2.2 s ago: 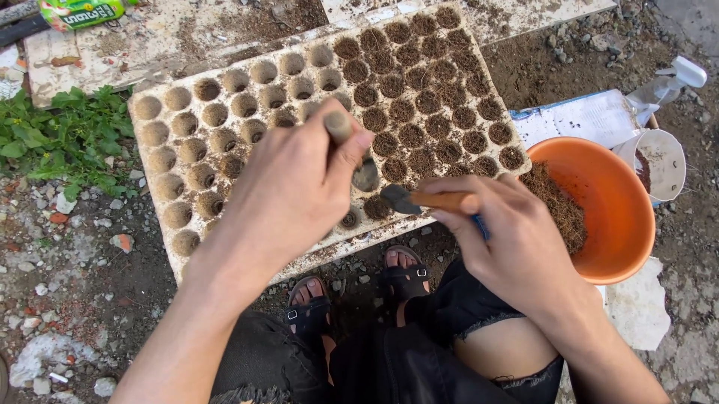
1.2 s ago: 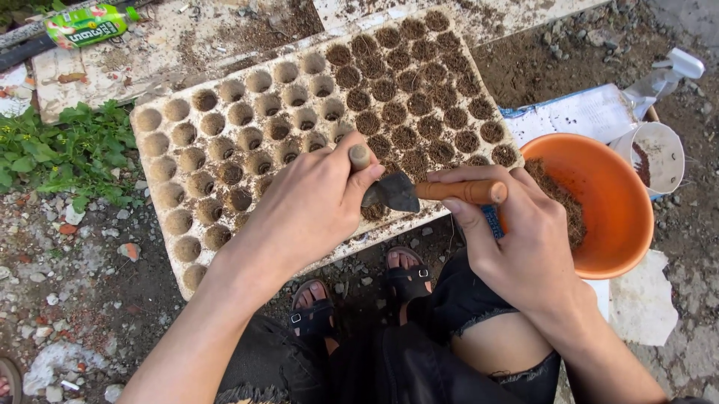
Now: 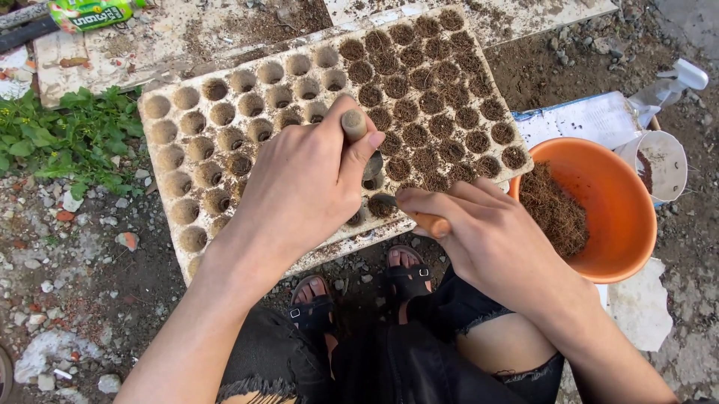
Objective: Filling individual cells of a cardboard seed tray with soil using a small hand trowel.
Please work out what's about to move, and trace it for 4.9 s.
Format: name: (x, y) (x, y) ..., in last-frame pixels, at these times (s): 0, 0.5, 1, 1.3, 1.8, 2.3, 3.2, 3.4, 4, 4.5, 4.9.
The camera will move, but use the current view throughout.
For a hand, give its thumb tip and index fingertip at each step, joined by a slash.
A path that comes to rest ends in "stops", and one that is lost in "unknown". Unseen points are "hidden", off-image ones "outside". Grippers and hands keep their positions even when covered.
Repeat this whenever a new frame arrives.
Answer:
narrow mini trowel with pale wooden handle: (361, 140) (345, 166) (268, 189) (250, 195) (258, 199) (275, 194) (307, 179) (311, 179) (316, 176) (326, 153) (330, 140)
mini shovel with orange-brown wooden handle: (424, 218) (496, 198) (609, 191) (588, 177) (576, 180) (567, 179) (569, 178) (569, 179) (575, 176) (618, 183) (494, 160)
left hand: (368, 134)/(357, 148) (339, 171)/(356, 171) (238, 182)/(247, 177) (219, 181)/(226, 182) (226, 188)/(234, 185) (251, 180)/(254, 179) (291, 172)/(297, 169) (297, 173)/(302, 168) (302, 168)/(306, 162) (318, 143)/(321, 142) (332, 126)/(336, 146)
right hand: (426, 227)/(408, 203) (535, 217)/(540, 214) (618, 197)/(619, 189) (604, 181)/(601, 176) (602, 172)/(587, 179) (594, 173)/(581, 180) (611, 176)/(592, 178) (618, 177)/(596, 184) (624, 178)/(600, 181) (680, 191)/(644, 189) (550, 155)/(533, 159)

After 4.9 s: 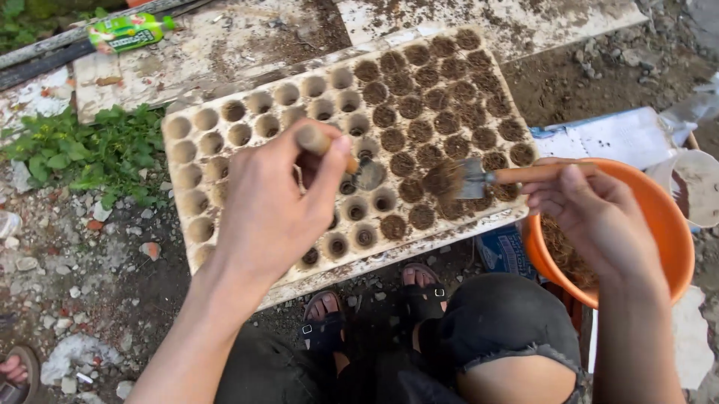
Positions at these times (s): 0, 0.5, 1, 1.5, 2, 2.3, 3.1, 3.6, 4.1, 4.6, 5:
narrow mini trowel with pale wooden handle: (343, 158) (336, 159) (342, 158) (342, 159) (330, 148) (327, 145) (352, 158) (358, 158) (354, 162) (336, 143) (338, 153)
mini shovel with orange-brown wooden handle: (511, 176) (455, 170) (468, 171) (439, 192) (430, 184) (427, 204) (454, 189) (441, 199) (429, 186) (412, 193) (443, 182)
left hand: (345, 144)/(349, 164) (350, 157)/(344, 176) (355, 156)/(347, 177) (356, 162)/(351, 179) (342, 149)/(335, 165) (339, 145)/(335, 165) (363, 173)/(357, 189) (365, 169)/(363, 178) (358, 176)/(354, 175) (349, 153)/(345, 168) (353, 162)/(349, 176)
right hand: (570, 173)/(553, 176) (493, 163)/(479, 170) (502, 187)/(495, 154) (475, 210)/(466, 178) (485, 210)/(440, 186) (469, 235)/(443, 207) (482, 209)/(476, 180) (463, 210)/(468, 200) (446, 192)/(452, 180) (431, 205)/(411, 191) (470, 190)/(462, 167)

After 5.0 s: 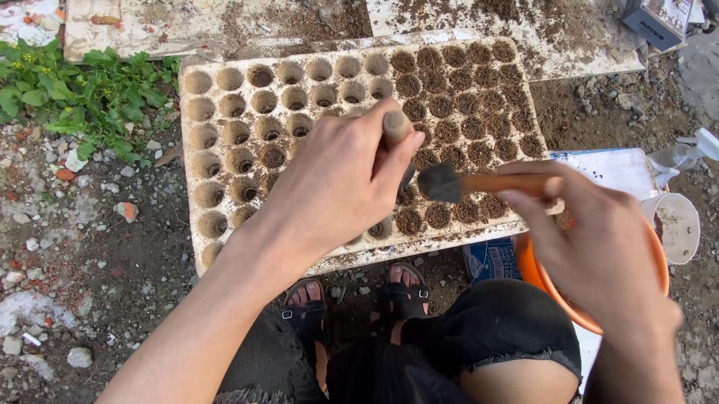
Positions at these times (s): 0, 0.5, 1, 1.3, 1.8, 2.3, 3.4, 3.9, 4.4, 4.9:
narrow mini trowel with pale wooden handle: (397, 135) (418, 162) (415, 159) (413, 155) (393, 122) (394, 111) (390, 112) (395, 114) (405, 133) (381, 156)
mini shovel with orange-brown wooden handle: (485, 184) (515, 194) (514, 195) (510, 195) (453, 202) (453, 192) (456, 189) (458, 186) (469, 186) (651, 242)
left hand: (411, 148)/(402, 161) (423, 177)/(414, 186) (421, 166)/(414, 176) (415, 164)/(408, 163) (404, 130)/(394, 140) (411, 111)/(397, 130) (406, 103)/(403, 122) (412, 108)/(404, 127) (417, 126)/(410, 148) (368, 156)/(384, 140)
right hand: (513, 197)/(508, 171) (556, 220)/(549, 188) (554, 216)/(549, 188) (545, 216)/(543, 189) (487, 216)/(460, 199) (492, 209)/(455, 182) (476, 205)/(462, 191) (481, 197)/(456, 185) (488, 199)/(477, 182) (666, 263)/(669, 244)

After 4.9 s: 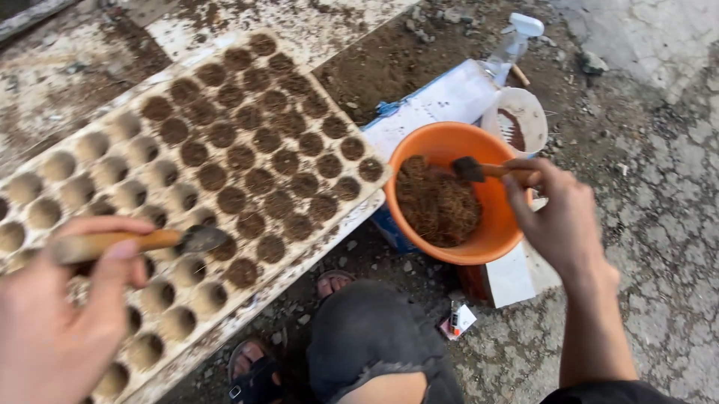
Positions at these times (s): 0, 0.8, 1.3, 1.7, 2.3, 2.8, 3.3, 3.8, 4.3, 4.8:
narrow mini trowel with pale wooden handle: (144, 241) (116, 248) (117, 252) (120, 248) (123, 248) (125, 242) (130, 236) (137, 223) (114, 239) (164, 232)
mini shovel with orange-brown wooden handle: (494, 171) (483, 161) (474, 163) (469, 162) (470, 161) (476, 161) (490, 164) (466, 153) (306, 188) (313, 188)
left hand: (123, 252)/(138, 224) (58, 241)/(85, 240) (60, 249)/(83, 245) (67, 254)/(92, 242) (80, 251)/(93, 241) (88, 245)/(98, 232) (101, 242)/(111, 226) (132, 226)/(145, 220) (120, 226)/(135, 244) (172, 232)/(180, 246)
right hand: (513, 185)/(509, 165) (500, 163)/(496, 161) (497, 155)/(490, 162) (491, 154)/(480, 165) (502, 153)/(487, 163) (509, 154)/(489, 165) (529, 157)/(508, 168) (516, 146)/(493, 155) (341, 167)/(333, 180) (349, 184)/(341, 170)

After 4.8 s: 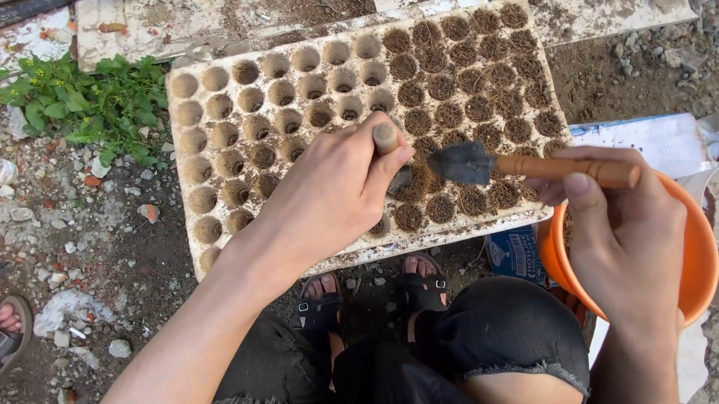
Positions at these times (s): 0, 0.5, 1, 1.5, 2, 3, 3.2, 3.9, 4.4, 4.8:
narrow mini trowel with pale wooden handle: (391, 150) (376, 138) (375, 128) (376, 134) (369, 121) (380, 127) (372, 121) (372, 119) (396, 128) (375, 116)
mini shovel with orange-brown wooden handle: (526, 167) (469, 169) (518, 211) (476, 167) (502, 171) (479, 173) (466, 172) (447, 144) (473, 111) (427, 132)
left hand: (400, 153)/(395, 168) (392, 139)/(385, 156) (388, 134)/(381, 148) (388, 143)/(381, 156) (386, 120)/(376, 142) (390, 135)/(385, 151) (387, 128)/(381, 142) (387, 129)/(381, 139) (401, 139)/(392, 135) (384, 113)/(376, 135)
right hand: (573, 177)/(571, 160) (511, 194)/(498, 159) (567, 232)/(558, 205) (513, 189)/(504, 159) (552, 189)/(550, 157) (522, 183)/(511, 163) (500, 185)/(495, 167) (476, 147)/(471, 137) (488, 86)/(490, 101) (434, 115)/(448, 123)

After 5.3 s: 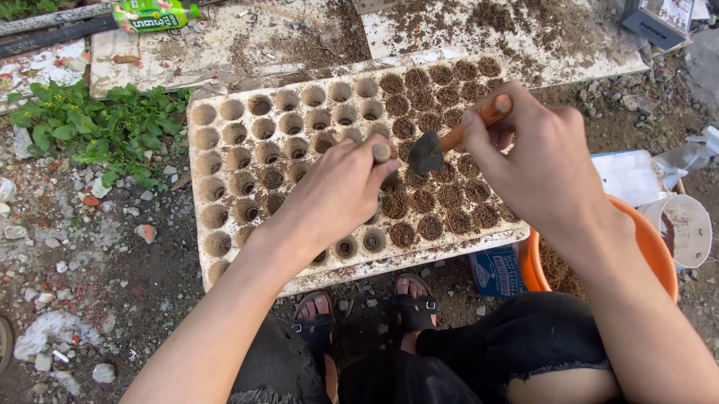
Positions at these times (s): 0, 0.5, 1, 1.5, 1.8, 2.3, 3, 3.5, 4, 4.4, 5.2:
narrow mini trowel with pale wooden handle: (383, 159) (388, 169) (395, 182) (381, 185) (380, 184) (390, 181) (395, 157) (414, 173) (412, 168) (402, 164) (373, 137)
mini shovel with orange-brown wooden handle: (455, 136) (458, 137) (452, 140) (453, 143) (447, 143) (444, 144) (445, 143) (446, 143) (448, 146) (454, 157) (441, 168)
left hand: (381, 171)/(385, 173) (373, 184)/(392, 164) (366, 193)/(397, 185) (394, 191)/(399, 183) (394, 192)/(395, 186) (405, 184)/(392, 178) (399, 169)/(385, 156) (391, 178)/(388, 162) (402, 174)/(387, 166) (399, 173)/(389, 161) (383, 147)/(366, 167)
right hand: (474, 118)/(481, 127) (476, 124)/(478, 123) (466, 126)/(472, 125) (468, 126)/(475, 131) (460, 126)/(471, 134) (456, 129)/(462, 137) (457, 125)/(458, 136) (458, 127)/(464, 133) (458, 130)/(466, 132) (470, 134)/(474, 136) (481, 168)/(466, 160)

